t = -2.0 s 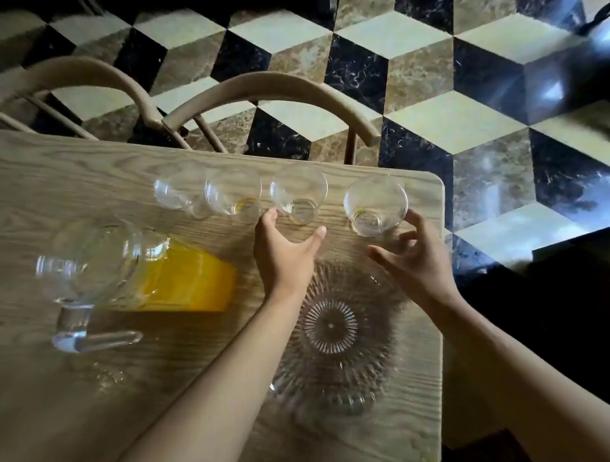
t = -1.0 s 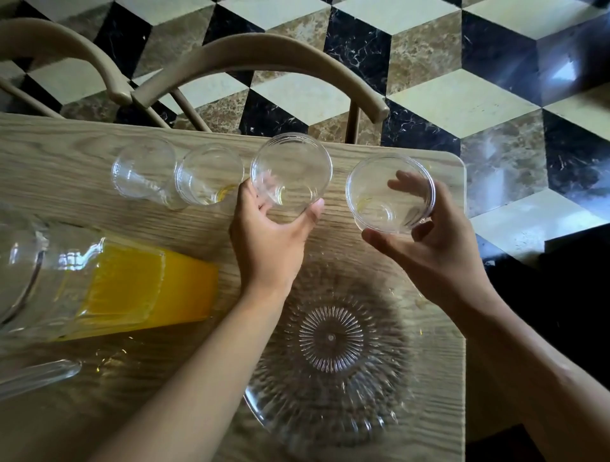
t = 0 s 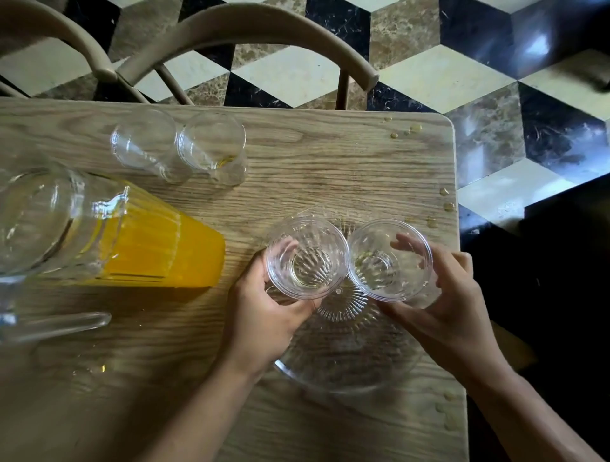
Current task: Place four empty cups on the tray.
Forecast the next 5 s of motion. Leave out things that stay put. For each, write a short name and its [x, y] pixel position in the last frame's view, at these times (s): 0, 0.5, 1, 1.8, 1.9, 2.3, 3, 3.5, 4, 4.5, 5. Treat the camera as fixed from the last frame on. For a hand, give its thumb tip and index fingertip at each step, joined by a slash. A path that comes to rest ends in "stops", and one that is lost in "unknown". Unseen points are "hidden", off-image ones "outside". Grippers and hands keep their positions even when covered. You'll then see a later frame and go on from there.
clear plastic cup: [213, 146] [213, 146] [213, 146] [213, 146] [213, 146] [213, 146] [213, 146] [213, 146] [218, 150] [182, 30] hidden
clear plastic cup: [148, 144] [148, 144] [148, 144] [148, 144] [148, 144] [148, 144] [148, 144] [148, 144] [146, 140] outside hidden
left hand: [328, 296]/[294, 242] [322, 294]/[293, 240] [321, 302]/[274, 234] outside/[153, 288] outside/[21, 275] unknown
right hand: [373, 307]/[394, 245] [370, 302]/[393, 239] [377, 317]/[411, 227] outside/[457, 173] outside/[447, 138] unknown

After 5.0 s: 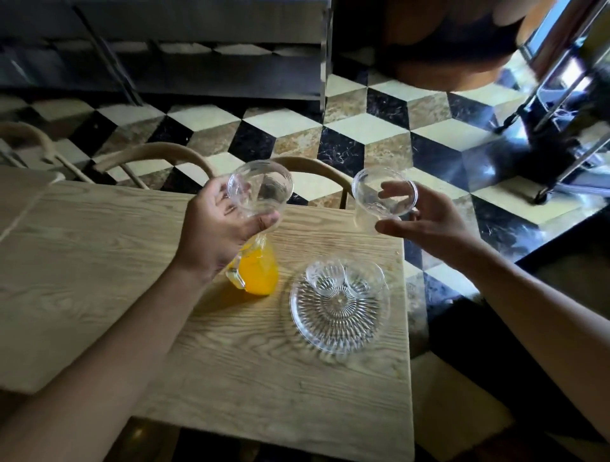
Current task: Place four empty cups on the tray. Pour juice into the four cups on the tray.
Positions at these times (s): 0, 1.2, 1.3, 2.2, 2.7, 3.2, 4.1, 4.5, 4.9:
clear plastic cup: [383, 197] [366, 313] [364, 316] [364, 318] [363, 316] stops
clear plastic cup: [259, 191] [315, 312] [316, 313] [320, 314] [320, 313] stops
left hand: [278, 220]/[249, 182] [320, 343]/[304, 306] [321, 343]/[304, 306] [328, 340]/[306, 298] [322, 345]/[300, 304] [327, 362]/[293, 326] [232, 334]/[208, 304] [243, 291]/[233, 245] [248, 284]/[256, 240]
right hand: [378, 226]/[381, 194] [357, 337]/[371, 307] [355, 340]/[369, 308] [355, 343]/[368, 309] [360, 344]/[380, 306] [369, 376]/[388, 329] [246, 320]/[260, 294] [250, 273]/[252, 268] [247, 267]/[235, 273]

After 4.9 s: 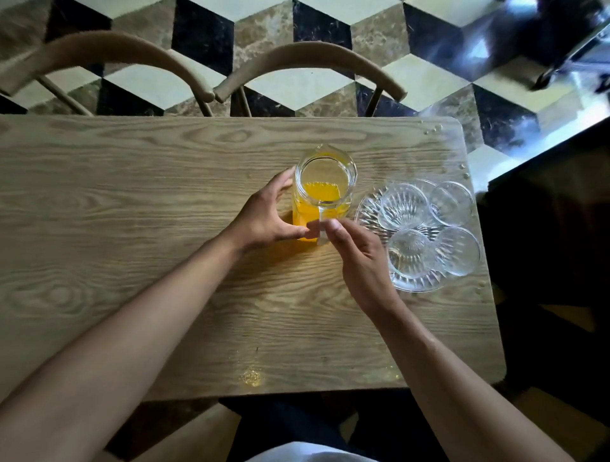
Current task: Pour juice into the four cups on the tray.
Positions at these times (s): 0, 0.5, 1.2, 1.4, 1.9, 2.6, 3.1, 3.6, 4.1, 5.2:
glass pitcher of orange juice: [322, 197] [320, 197] [353, 297] [415, 354] [571, 384] [609, 290] [574, 274] [553, 266] stops
left hand: [315, 239]/[300, 177] [310, 243]/[305, 187] [358, 325]/[325, 280] [409, 364]/[373, 323] [543, 398]/[486, 331] [593, 330]/[540, 279] [570, 305]/[528, 280] [549, 291]/[519, 283] [552, 272]/[523, 285] [563, 266]/[516, 291]
right hand: [331, 222]/[312, 232] [331, 228]/[315, 243] [400, 322]/[393, 353] [488, 375]/[473, 408] outside outside [602, 254]/outside [569, 244]/[592, 271] [548, 238]/[577, 259] [528, 235]/[578, 250]

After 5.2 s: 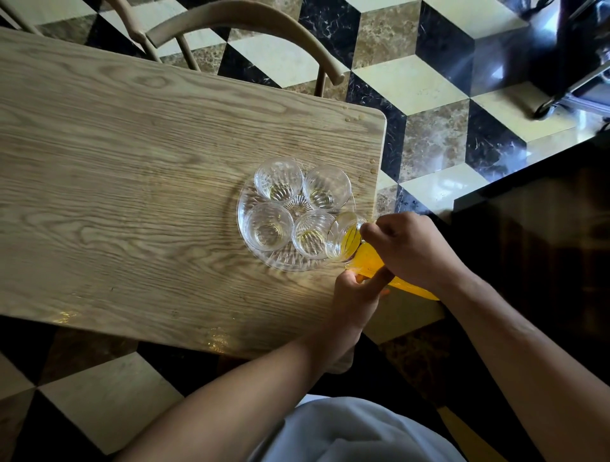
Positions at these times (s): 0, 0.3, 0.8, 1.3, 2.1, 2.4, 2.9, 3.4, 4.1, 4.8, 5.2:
glass pitcher of orange juice: [381, 260] [380, 262] [390, 261] [390, 260] [390, 258] [391, 258] [392, 257] [389, 259] [374, 268] [394, 231] [395, 214]
left hand: [400, 266]/[372, 287] [400, 269]/[376, 283] [400, 267]/[377, 280] [400, 266]/[382, 277] [398, 262]/[385, 273] [399, 259]/[383, 274] [401, 259]/[384, 274] [398, 262]/[385, 277] [382, 268]/[361, 283] [401, 230]/[384, 248] [409, 201]/[388, 231]
right hand: [365, 225]/[396, 246] [364, 226]/[392, 247] [360, 222]/[387, 246] [356, 220]/[383, 244] [354, 219]/[379, 242] [355, 217]/[381, 242] [355, 215]/[379, 241] [352, 216]/[376, 241] [355, 218]/[375, 243] [379, 182]/[402, 204] [376, 168]/[396, 186]

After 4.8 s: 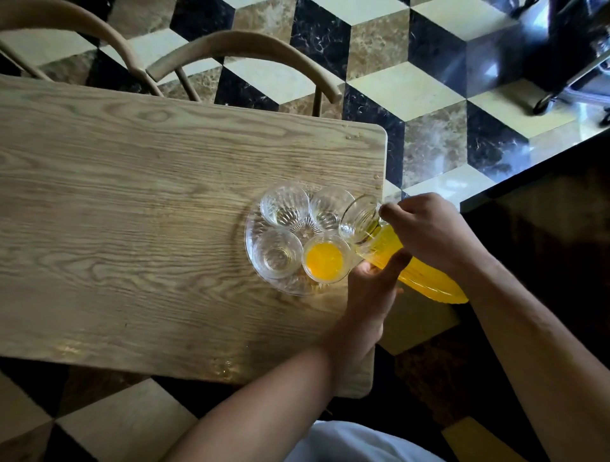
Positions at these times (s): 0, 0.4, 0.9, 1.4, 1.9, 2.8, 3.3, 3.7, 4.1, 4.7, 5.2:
glass pitcher of orange juice: [404, 252] [404, 235] [400, 226] [402, 226] [405, 226] [404, 225] [403, 225] [399, 217] [382, 210] [357, 202] [349, 203]
left hand: [411, 251]/[395, 267] [418, 223]/[397, 250] [410, 213]/[398, 241] [408, 212]/[402, 240] [412, 212]/[406, 240] [412, 214]/[408, 236] [413, 213]/[407, 237] [409, 207]/[393, 236] [389, 198]/[378, 230] [361, 184]/[365, 217] [357, 190]/[361, 218]
right hand: [386, 206]/[411, 228] [381, 190]/[403, 209] [371, 183]/[393, 199] [370, 183]/[392, 197] [371, 182]/[395, 194] [367, 181]/[392, 195] [367, 179]/[391, 192] [370, 173]/[393, 184] [349, 162]/[379, 176] [315, 156]/[341, 172] [302, 157]/[327, 171]

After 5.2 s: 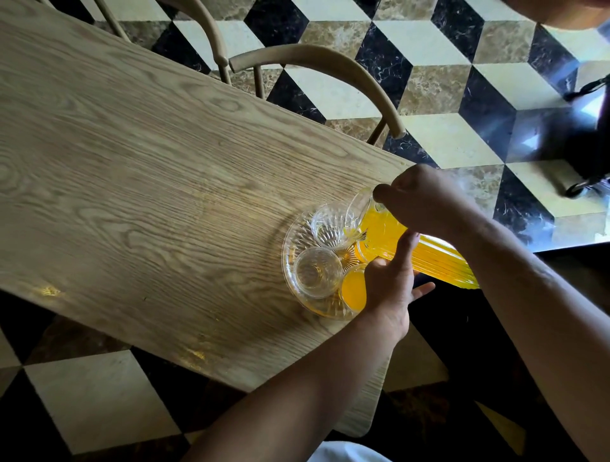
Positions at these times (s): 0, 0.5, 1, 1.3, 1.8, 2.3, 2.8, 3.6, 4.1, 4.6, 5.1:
glass pitcher of orange juice: [409, 243] [405, 242] [405, 242] [407, 242] [409, 244] [408, 244] [407, 243] [412, 247] [415, 266] [404, 300] [394, 305]
left hand: [419, 233]/[412, 259] [416, 226]/[411, 255] [414, 219]/[410, 246] [417, 222]/[413, 247] [425, 221]/[418, 251] [417, 228]/[416, 255] [417, 227]/[416, 255] [426, 227]/[414, 245] [429, 245]/[415, 267] [422, 287]/[406, 297] [408, 296]/[395, 307]
right hand: [377, 188]/[400, 209] [370, 188]/[391, 209] [369, 188]/[389, 207] [373, 187]/[393, 205] [377, 188]/[399, 206] [375, 188]/[394, 207] [373, 186]/[394, 206] [376, 185]/[398, 208] [380, 200]/[407, 225] [367, 236]/[396, 261] [351, 243]/[375, 265]

